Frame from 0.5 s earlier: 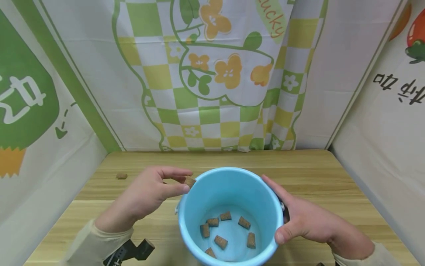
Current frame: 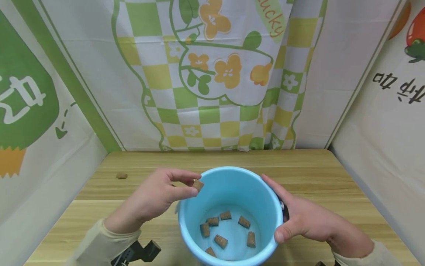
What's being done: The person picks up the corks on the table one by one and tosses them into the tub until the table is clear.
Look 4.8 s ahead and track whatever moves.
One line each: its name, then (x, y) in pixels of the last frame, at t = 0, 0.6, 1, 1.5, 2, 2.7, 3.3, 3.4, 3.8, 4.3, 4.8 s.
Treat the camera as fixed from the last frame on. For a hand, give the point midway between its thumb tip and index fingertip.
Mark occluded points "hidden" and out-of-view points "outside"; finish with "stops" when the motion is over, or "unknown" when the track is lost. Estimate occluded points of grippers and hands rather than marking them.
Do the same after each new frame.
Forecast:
brown cork: (198, 185) (251, 222) stops
brown cork: (122, 176) (122, 176) (122, 176) (122, 176) (122, 176) (123, 175) (123, 175) (124, 175) (130, 176) (135, 176) (148, 166)
left hand: (194, 183) (197, 175) (179, 160) (126, 135) (103, 147) (119, 168) (121, 172) (122, 173) (127, 174) (132, 174) (146, 165)

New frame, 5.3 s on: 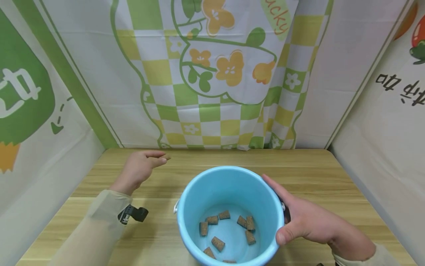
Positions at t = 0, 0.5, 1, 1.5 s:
brown cork: (166, 158) (180, 158) (195, 169) hidden
left hand: (163, 157) (178, 158) (190, 168) unknown

